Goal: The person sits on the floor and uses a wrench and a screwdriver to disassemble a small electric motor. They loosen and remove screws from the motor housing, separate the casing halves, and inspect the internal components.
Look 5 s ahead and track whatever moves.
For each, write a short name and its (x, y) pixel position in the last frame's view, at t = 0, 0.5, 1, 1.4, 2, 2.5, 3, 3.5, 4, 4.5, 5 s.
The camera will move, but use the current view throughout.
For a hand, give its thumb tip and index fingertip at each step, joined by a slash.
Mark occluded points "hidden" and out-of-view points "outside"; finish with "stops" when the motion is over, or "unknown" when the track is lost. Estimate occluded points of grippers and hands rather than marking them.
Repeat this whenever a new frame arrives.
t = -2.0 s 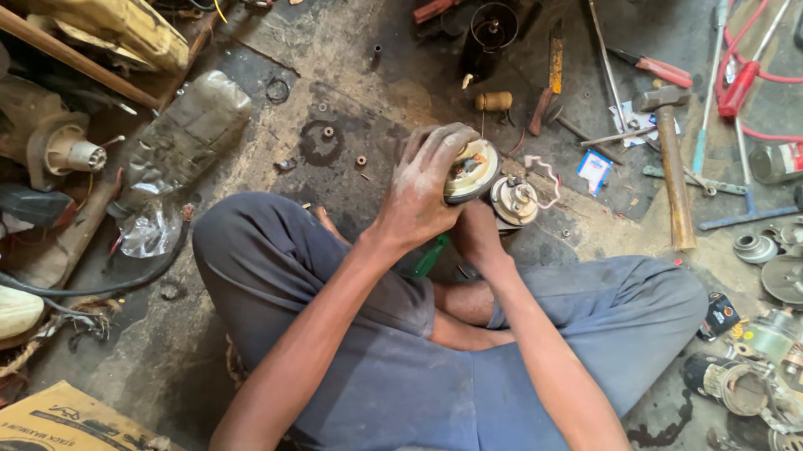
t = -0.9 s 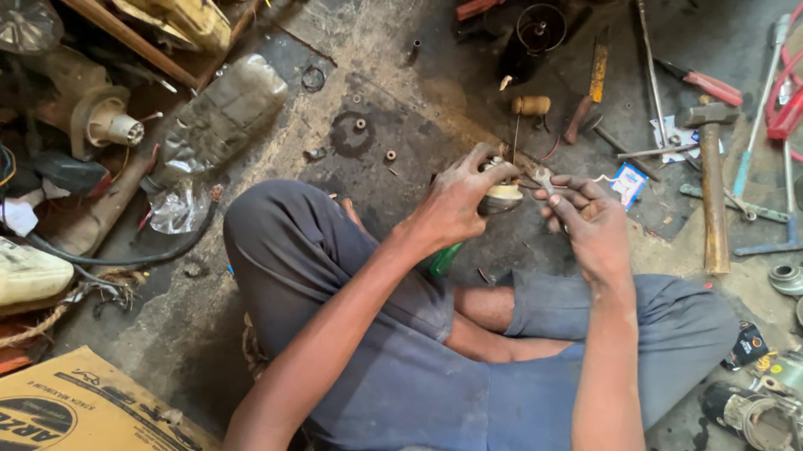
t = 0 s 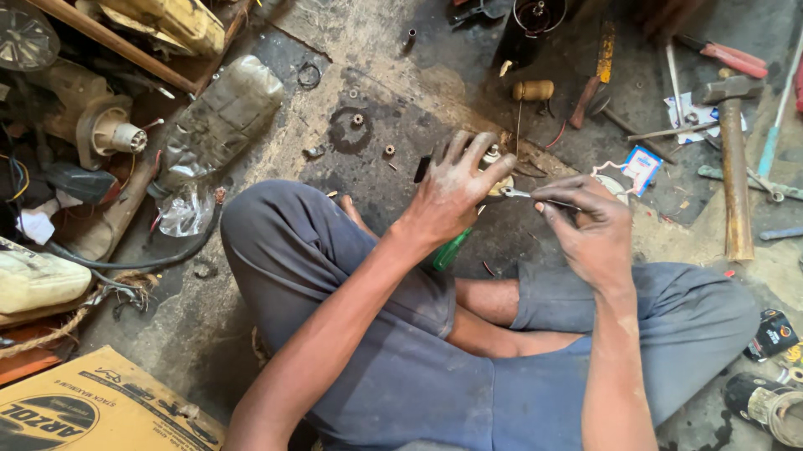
round black and cream motor unit: (489, 175) (490, 162) (501, 180) (520, 210) (513, 204) (517, 204) (514, 216) (514, 200) (517, 181) (521, 181) (514, 184)
small silver open-end wrench: (542, 199) (553, 207) (553, 206) (578, 193) (564, 198) (568, 199) (563, 189) (560, 189) (594, 191) (606, 198) (576, 201)
left hand: (470, 194)/(510, 158) (494, 187)/(520, 157) (485, 197)/(521, 156) (528, 236)/(533, 179) (491, 212)/(525, 168) (517, 220)/(530, 170) (515, 233)/(525, 184) (493, 222)/(522, 182) (513, 208)/(536, 181) (505, 199)/(529, 170) (502, 205)/(526, 174)
right hand: (541, 211)/(537, 195) (547, 215)/(561, 200) (548, 205)/(555, 191) (561, 197)/(562, 191) (555, 206)/(550, 196) (560, 203)/(557, 195) (554, 202)/(552, 193) (552, 191)/(550, 183) (602, 186)/(591, 187) (608, 195)/(594, 194) (564, 197)/(563, 191)

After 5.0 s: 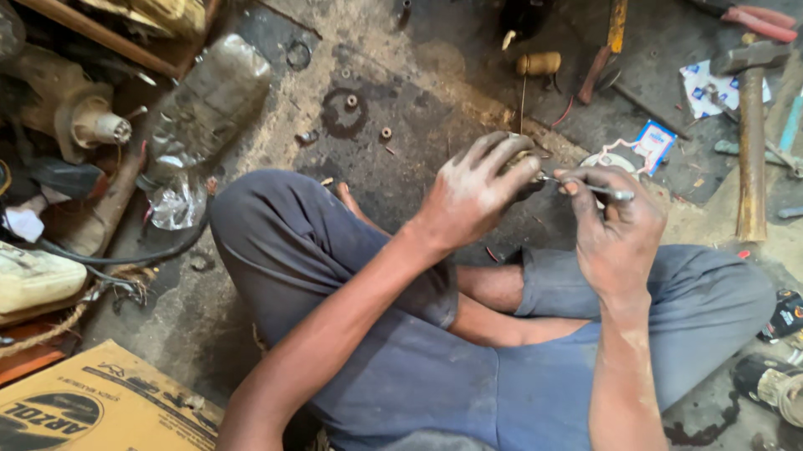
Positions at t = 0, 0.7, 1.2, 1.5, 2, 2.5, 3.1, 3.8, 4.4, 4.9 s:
round black and cream motor unit: (519, 170) (526, 204) (522, 186) (522, 198) (524, 175) (527, 169) (527, 199) (528, 200) (535, 193) (529, 161)
small silver open-end wrench: (585, 187) (606, 177) (601, 181) (599, 182) (602, 186) (608, 193) (611, 193) (606, 194) (601, 168) (604, 107)
green-handled screwdriver: (444, 251) (444, 251) (444, 251) (444, 251) (444, 251) (444, 251) (444, 251) (444, 251) (444, 251) (471, 220)
left hand: (507, 192)/(532, 160) (536, 227)/(532, 175) (520, 206)/(541, 157) (524, 217)/(540, 174) (511, 194)/(547, 137) (515, 192)/(557, 154) (520, 212)/(551, 167) (525, 217)/(552, 171) (539, 212)/(550, 163) (543, 180)/(541, 132)
right hand: (573, 183)/(571, 177) (600, 173)/(587, 174) (589, 179)/(578, 183) (586, 183)/(574, 183) (575, 188)/(571, 181) (581, 196)/(578, 185) (585, 198)/(582, 187) (582, 202)/(575, 195) (578, 177)/(567, 171) (592, 142)/(585, 126)

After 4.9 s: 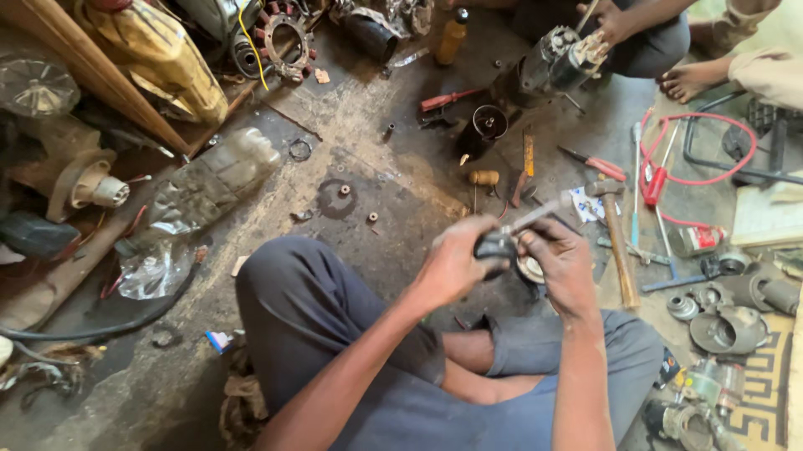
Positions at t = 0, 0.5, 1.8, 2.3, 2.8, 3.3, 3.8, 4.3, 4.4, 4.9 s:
round black and cream motor unit: (494, 249) (444, 187) (473, 202) (478, 203) (473, 205) (472, 208) (476, 215) (479, 224) (480, 224) (488, 227)
small silver open-end wrench: (533, 217) (469, 129) (512, 154) (515, 157) (526, 171) (525, 180) (529, 192) (535, 201) (538, 206) (542, 206)
green-handled screwdriver: (436, 301) (444, 286) (514, 289) (511, 289) (515, 292) (518, 293) (523, 296) (520, 311) (521, 311) (526, 314)
left hand: (506, 263)/(501, 229) (464, 196)/(446, 169) (484, 214)/(476, 185) (487, 215)/(479, 182) (484, 219)/(482, 184) (484, 226)/(483, 194) (480, 229)/(488, 200) (490, 231)/(496, 209) (488, 232)/(496, 209) (500, 247)/(504, 216)
right hand: (529, 239)/(521, 229) (436, 289)/(454, 284) (528, 301)/(518, 279) (527, 302)/(514, 279) (541, 302)/(510, 279) (532, 307)/(537, 272) (529, 317)/(528, 290) (542, 322)/(507, 304) (527, 323)/(519, 296) (556, 320)/(523, 304)

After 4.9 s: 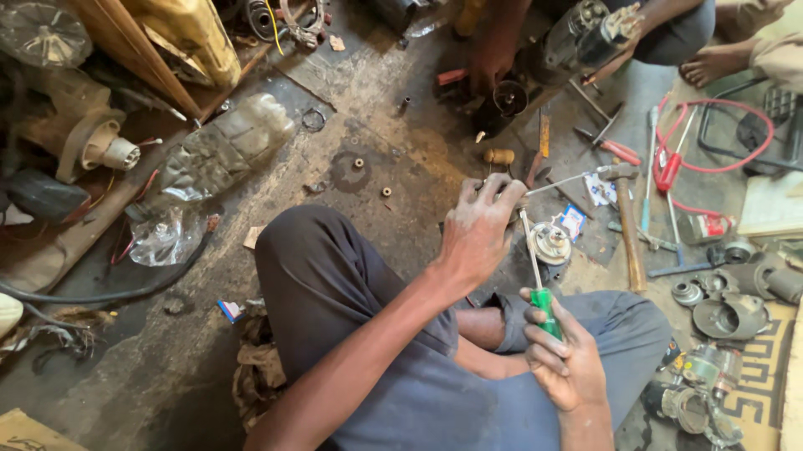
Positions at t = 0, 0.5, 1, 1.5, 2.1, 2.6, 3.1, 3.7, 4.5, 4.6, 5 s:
round black and cream motor unit: (504, 203) (510, 215) (517, 222) (523, 232) (514, 232) (480, 255) (442, 284) (435, 286) (433, 301) (435, 302) (442, 296)
small silver open-end wrench: (561, 183) (571, 205) (591, 221) (598, 238) (588, 227) (514, 219) (466, 251) (506, 248) (482, 262) (479, 262) (487, 260)
green-handled screwdriver: (540, 291) (544, 305) (543, 314) (535, 326) (535, 322) (487, 276) stops
left hand: (515, 224)/(522, 192) (513, 231)/(531, 208) (516, 240)/(542, 215) (522, 252)/(551, 228) (521, 245)/(539, 221) (491, 267)/(488, 236) (462, 286)/(454, 251) (467, 237)/(472, 254) (445, 248)/(447, 272) (444, 257)/(453, 273) (455, 265)/(456, 270)
right hand: (567, 298)/(533, 283) (557, 294)/(533, 283) (545, 298)/(535, 293) (539, 300)/(533, 292) (540, 291)/(537, 282) (500, 222)/(479, 224) (463, 242)/(449, 245) (495, 245)/(474, 248) (468, 276)/(459, 274) (467, 276)/(458, 275) (474, 274)/(467, 272)

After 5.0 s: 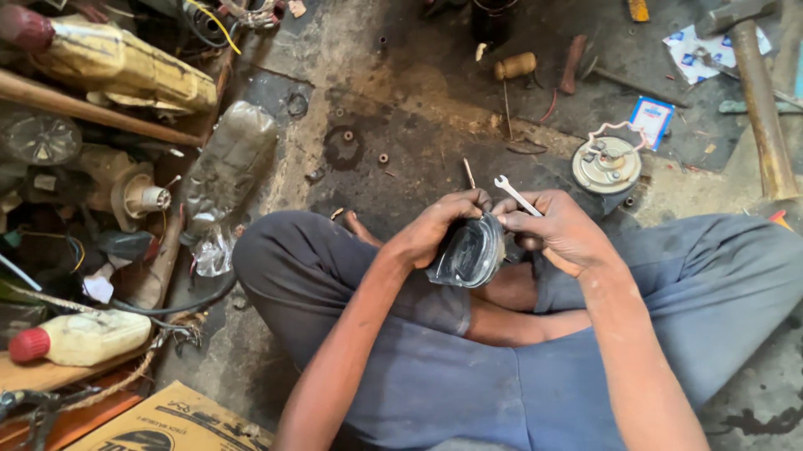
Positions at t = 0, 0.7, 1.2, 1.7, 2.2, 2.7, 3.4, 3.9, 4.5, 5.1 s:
round black and cream motor unit: (468, 251) (469, 246) (469, 245) (469, 246) (468, 246) (469, 247) (482, 244) (475, 242) (480, 243) (484, 243)
left hand: (478, 213)/(482, 217) (480, 207)/(481, 214) (481, 208)/(478, 214) (480, 208)/(479, 216) (479, 207)/(479, 214) (481, 209)/(479, 217) (490, 204)/(491, 215) (488, 203)/(488, 212) (491, 203)/(493, 213) (496, 203)/(502, 214)

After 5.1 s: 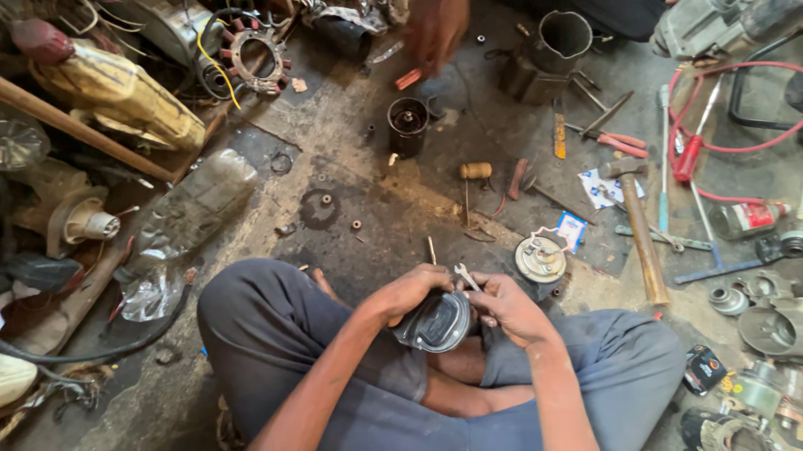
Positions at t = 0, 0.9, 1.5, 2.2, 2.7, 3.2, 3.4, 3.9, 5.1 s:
round black and cream motor unit: (435, 321) (389, 254) (357, 232) (319, 220) (366, 236) (474, 315) (466, 298) (462, 282) (454, 259)
small silver open-end wrench: (469, 279) (475, 277) (477, 271) (471, 272) (488, 270) (494, 264) (503, 266) (499, 270) (504, 279)
left hand: (448, 285)/(452, 295) (366, 218)/(385, 219) (324, 207)/(340, 198) (278, 203)/(292, 194) (336, 216)/(341, 210) (462, 282)/(462, 284) (449, 264)/(447, 264) (453, 263)/(446, 247) (432, 232)/(463, 248)
right hand: (462, 294)/(457, 294) (470, 289)/(471, 286) (475, 279)/(477, 268) (469, 278)/(476, 276) (470, 270)/(481, 286) (486, 263)/(480, 278) (494, 264)/(487, 275) (476, 280)/(476, 263) (483, 280)/(483, 261)

